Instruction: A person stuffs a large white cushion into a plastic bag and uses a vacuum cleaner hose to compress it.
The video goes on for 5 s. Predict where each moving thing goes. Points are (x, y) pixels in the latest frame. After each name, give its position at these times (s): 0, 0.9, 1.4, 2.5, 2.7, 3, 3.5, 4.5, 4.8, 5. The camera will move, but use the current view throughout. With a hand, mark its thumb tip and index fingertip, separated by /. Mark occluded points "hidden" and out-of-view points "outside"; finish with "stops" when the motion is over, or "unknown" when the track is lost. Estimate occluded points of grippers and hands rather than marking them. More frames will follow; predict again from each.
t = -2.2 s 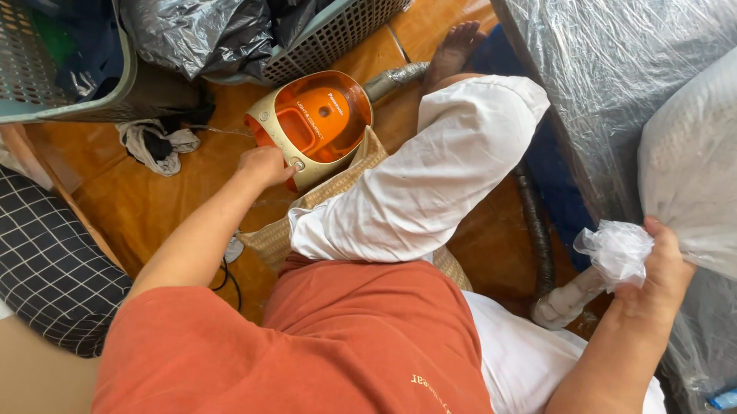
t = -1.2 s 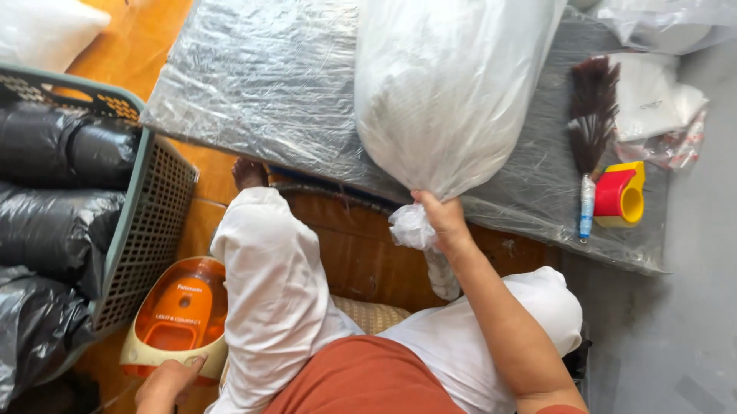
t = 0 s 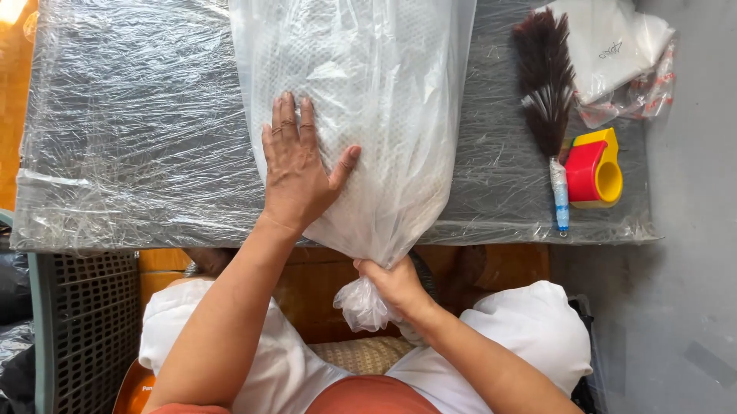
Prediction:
left hand: (361, 150)/(305, 102) (357, 154)/(303, 104) (357, 154)/(305, 107) (358, 155)/(308, 115) stops
right hand: (351, 267)/(362, 257) (360, 268)/(360, 256) (357, 269)/(359, 259) (347, 271)/(353, 274) (346, 272)/(353, 276) (347, 272)/(353, 276) (347, 273)/(353, 278) (344, 270)/(352, 272) stops

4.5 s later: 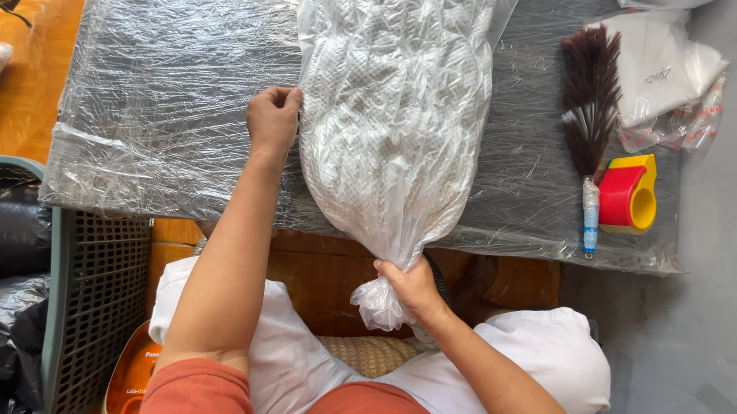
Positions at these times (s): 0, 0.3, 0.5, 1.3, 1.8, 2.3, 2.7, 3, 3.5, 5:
white cushion in clear plastic bag: (395, 118) (396, 120) (391, 121) (390, 123) (391, 118) (392, 113) (387, 102) (391, 101) (387, 117) (394, 129)
dark ribbed vacuum hose: (440, 282) (441, 283) (437, 278) (437, 275) (445, 284) (468, 290) (478, 296) (482, 295) (475, 291) (447, 282)
left hand: (297, 92)/(298, 95) (289, 91)/(295, 98) (290, 79)/(291, 104) (293, 79)/(290, 94) (425, 100)/(385, 48) (502, 100)/(494, 84) (474, 99)/(465, 100) (492, 98)/(496, 91) (511, 66)/(515, 37) (301, 98)/(304, 109)
right hand: (372, 263)/(378, 266) (372, 264)/(378, 266) (379, 267)/(379, 263) (381, 269)/(378, 262) (381, 273)/(381, 262) (382, 273)/(380, 265) (380, 269)/(382, 258) (386, 273)/(384, 257) stops

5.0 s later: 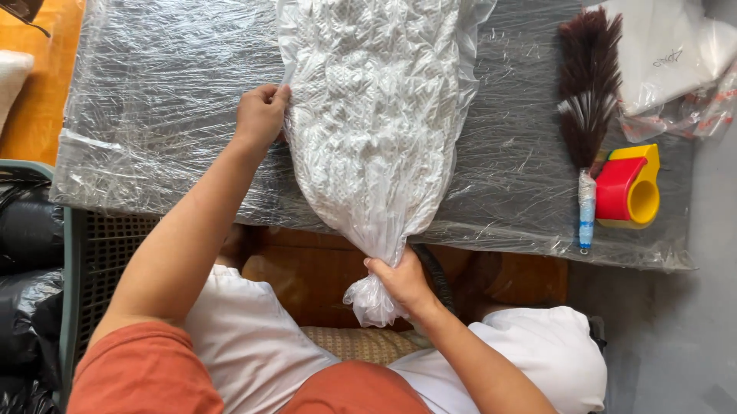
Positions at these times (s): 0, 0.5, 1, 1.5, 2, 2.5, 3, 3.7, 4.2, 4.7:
white cushion in clear plastic bag: (378, 115) (380, 106) (374, 110) (374, 121) (381, 120) (375, 110) (371, 111) (384, 129) (375, 130) (377, 126)
dark ribbed vacuum hose: (433, 270) (432, 276) (433, 280) (437, 278) (444, 282) (452, 284) (455, 286) (440, 282) (427, 274) (429, 274)
left hand: (284, 86)/(289, 98) (280, 78)/(286, 96) (273, 109)/(281, 126) (285, 115)/(286, 141) (354, 126)/(345, 119) (450, 157)/(446, 157) (457, 143)/(460, 140) (395, 154)/(368, 103) (382, 150)/(349, 96) (385, 149)/(350, 97)

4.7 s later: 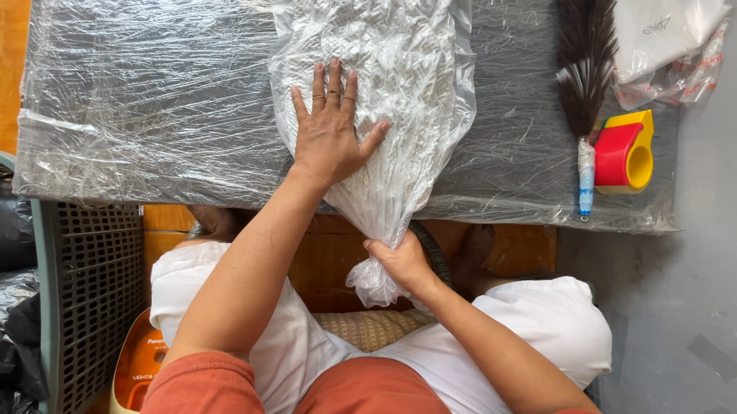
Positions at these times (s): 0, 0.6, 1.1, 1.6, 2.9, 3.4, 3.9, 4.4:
white cushion in clear plastic bag: (377, 101) (376, 97) (378, 97) (379, 90) (382, 88) (380, 88) (391, 98) (389, 91)
dark ribbed vacuum hose: (432, 250) (435, 251) (434, 251) (434, 251) (459, 250) (466, 248) (454, 245) (442, 254)

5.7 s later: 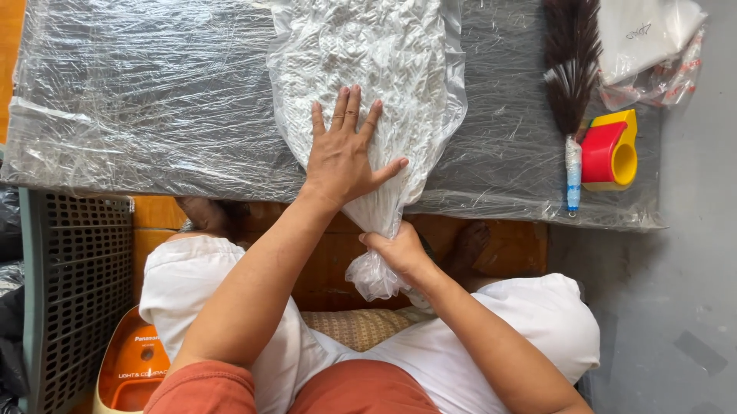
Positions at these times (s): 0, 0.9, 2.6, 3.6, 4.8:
white cushion in clear plastic bag: (368, 92) (381, 76) (379, 86) (378, 95) (380, 83)
dark ribbed vacuum hose: (426, 248) (441, 250) (460, 248) (425, 311) (422, 302)
left hand: (407, 162)/(377, 101) (406, 28)/outside unknown
right hand: (360, 241)/(368, 240) (372, 239)/(372, 236) (374, 237)/(372, 226) (370, 236)/(375, 238) (363, 237)/(368, 238)

